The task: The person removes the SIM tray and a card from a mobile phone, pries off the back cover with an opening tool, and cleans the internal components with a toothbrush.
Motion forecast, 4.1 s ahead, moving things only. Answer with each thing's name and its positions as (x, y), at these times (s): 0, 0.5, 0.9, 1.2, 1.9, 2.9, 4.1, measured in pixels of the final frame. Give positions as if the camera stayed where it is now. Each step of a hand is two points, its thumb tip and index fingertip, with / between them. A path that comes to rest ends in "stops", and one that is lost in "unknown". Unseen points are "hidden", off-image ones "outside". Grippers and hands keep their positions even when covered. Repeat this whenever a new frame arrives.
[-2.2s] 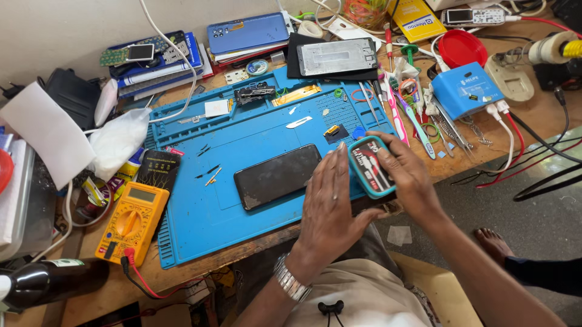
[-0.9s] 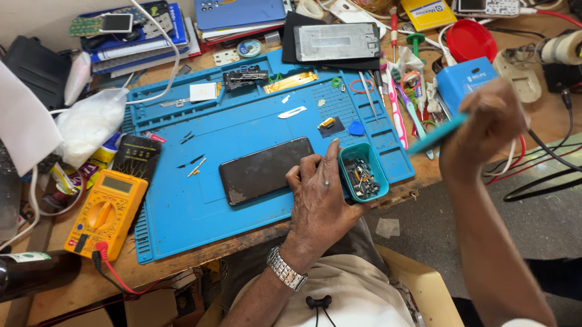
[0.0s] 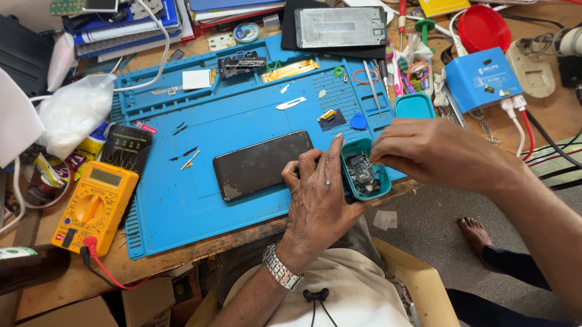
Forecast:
teal plastic parts box: (365, 170) (364, 168) (371, 170) (370, 169) (366, 169) (361, 178) (494, 10)
teal box lid with printed label: (414, 107) (414, 107) (414, 107) (414, 107) (392, 150) (376, 164) outside
left hand: (379, 206)/(338, 139) (375, 205)/(357, 174) (370, 205)/(352, 150) (371, 205)/(348, 144) (376, 206)/(346, 145) (376, 208)/(348, 142) (277, 195)/(255, 144)
right hand: (380, 170)/(375, 160) (392, 176)/(377, 165) (384, 115)/(375, 107) (386, 102)/(382, 88) (389, 166)/(389, 134) (386, 163)/(383, 139) (467, 35)/outside

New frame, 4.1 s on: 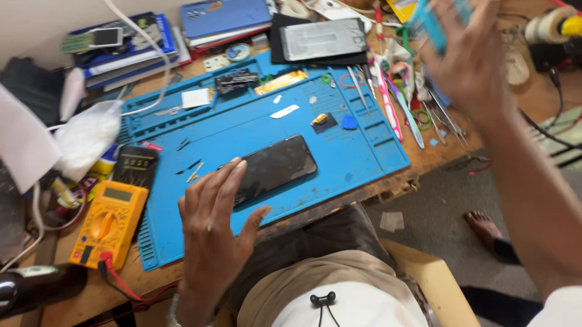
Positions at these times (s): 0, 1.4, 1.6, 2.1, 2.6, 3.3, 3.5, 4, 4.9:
teal plastic parts box: (436, 25) (401, 23) stops
teal box lid with printed label: (446, 15) (411, 12) stops
black smartphone with dark blue back: (271, 170) (266, 170) (266, 166) (280, 165) (278, 165) (279, 166) (280, 166) (274, 166) (243, 140)
metal SIM ejector pin: hidden hidden (315, 99) (279, 147) (271, 152) (264, 156) (264, 157) (307, 148) hidden
left hand: (267, 210)/(240, 165) (252, 179)/(242, 167) (265, 169)/(255, 159) (272, 171)/(265, 162) (273, 170)/(265, 160) (273, 171)/(264, 161) (272, 170)/(264, 161) (264, 168)/(264, 156) (239, 138)/(225, 114)
right hand: (423, 46)/(439, 8) (340, 114)/(331, 111) (330, 120)/(319, 108) (292, 147)/(285, 139) (288, 152)/(279, 144) (283, 156)/(277, 151) (282, 156)/(276, 151) (322, 146)/(313, 140) (287, 147)/(281, 143)

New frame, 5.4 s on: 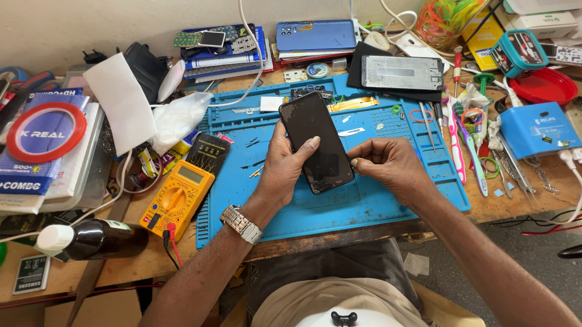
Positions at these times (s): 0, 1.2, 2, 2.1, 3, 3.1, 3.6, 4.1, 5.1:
black smartphone with dark blue back: (316, 143) (307, 142) (284, 142) (288, 146) (298, 150) (299, 151) (303, 152) (305, 153) (303, 160)
SIM tray with red and white card: (352, 165) (357, 160) (360, 149) stops
left hand: (317, 139)/(306, 116) (307, 138)/(298, 116) (257, 110)/(285, 117) (262, 115)/(283, 112) (288, 121)/(280, 103) (289, 120)/(280, 101) (293, 122)/(283, 103) (296, 124)/(286, 105) (294, 129)/(288, 111)
right hand: (354, 163)/(348, 158) (369, 159)/(356, 155) (357, 156)/(349, 143) (322, 193)/(311, 168) (324, 199)/(317, 173) (324, 200)/(315, 172) (326, 198)/(315, 171) (325, 186)/(315, 165) (319, 152)/(312, 130)

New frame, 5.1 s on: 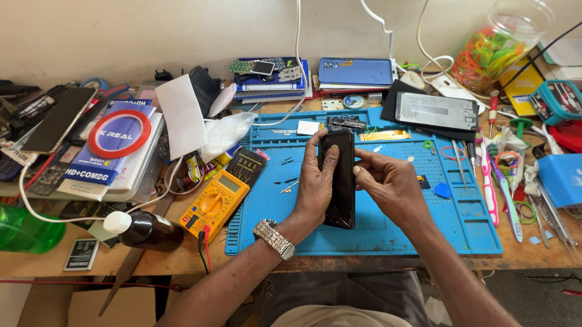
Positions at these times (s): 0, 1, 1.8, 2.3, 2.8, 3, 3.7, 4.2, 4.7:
black smartphone with dark blue back: (339, 179) (321, 175) (321, 177) (327, 178) (340, 169) (341, 171) (345, 178) stops
blue plastic opening pick: (443, 191) (443, 191) (443, 191) (443, 191) (443, 191) (443, 191) (443, 191) (448, 185) (388, 198)
left hand: (335, 150)/(329, 133) (299, 143)/(334, 169) (292, 149)/(335, 165) (308, 141)/(337, 126) (337, 145)/(322, 125) (340, 147)/(323, 124) (349, 155)/(331, 128) (349, 156)/(331, 135) (354, 158)/(328, 139)
right hand: (356, 173)/(350, 152) (325, 233)/(329, 204) (321, 236)/(319, 210) (326, 234)/(323, 209) (363, 215)/(357, 191) (365, 217)/(359, 194) (363, 199)/(358, 180) (439, 189)/(443, 172) (389, 212)/(391, 188)

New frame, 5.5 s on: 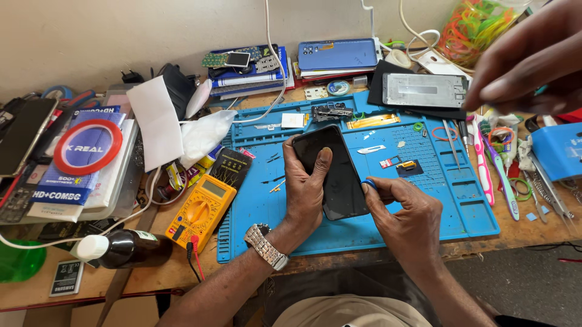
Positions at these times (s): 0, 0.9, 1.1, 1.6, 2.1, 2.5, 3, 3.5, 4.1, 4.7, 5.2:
black smartphone with dark blue back: (334, 173) (339, 181) (339, 183) (341, 181) (343, 183) (344, 184) (345, 184) (344, 186) (349, 187) (366, 178) (359, 177)
blue plastic opening pick: (368, 183) (360, 142) (359, 138) (369, 140) (363, 146) (358, 145) (357, 148) (358, 152) (332, 157) (377, 134) (404, 163)
left hand: (326, 152)/(312, 138) (337, 163)/(320, 148) (338, 164)/(318, 150) (342, 172)/(325, 155) (346, 175)/(327, 157) (348, 174)/(327, 156) (348, 175)/(332, 156) (351, 176)/(333, 157) (353, 176)/(338, 155) (369, 182)/(362, 166) (357, 181)/(351, 165)
right hand: (367, 189)/(368, 181) (357, 147)/(364, 140) (355, 142)/(362, 135) (364, 146)/(371, 133) (369, 153)/(367, 137) (368, 152)/(365, 137) (365, 154)/(362, 140) (365, 152)/(359, 140) (349, 159)/(344, 143) (384, 139)/(383, 127) (399, 168)/(397, 163)

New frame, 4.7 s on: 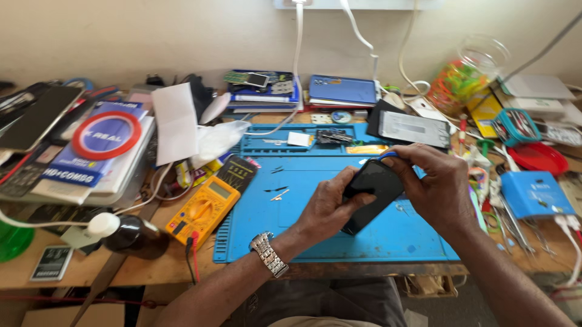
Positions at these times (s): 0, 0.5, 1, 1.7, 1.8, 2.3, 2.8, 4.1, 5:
black smartphone with dark blue back: (371, 195) (364, 195) (370, 194) (374, 197) (373, 197) (376, 199) (382, 211) (384, 212) (386, 216)
blue plastic opening pick: (388, 155) (401, 187) (403, 188) (408, 185) (407, 185) (406, 186) (413, 175) (416, 206) (425, 205)
left hand: (374, 199)/(368, 184) (362, 198)/(358, 183) (364, 200)/(361, 187) (367, 206)/(365, 192) (367, 205)/(364, 191) (370, 207)/(366, 192) (375, 215)/(373, 205) (373, 217)/(368, 207) (376, 220)/(370, 210)
right hand: (391, 161)/(391, 151) (400, 191)/(397, 187) (400, 192)/(400, 188) (403, 187)/(403, 184) (402, 188)/(403, 183) (401, 188)/(405, 182) (409, 185)/(406, 180) (413, 209)/(413, 204) (423, 206)/(421, 202)

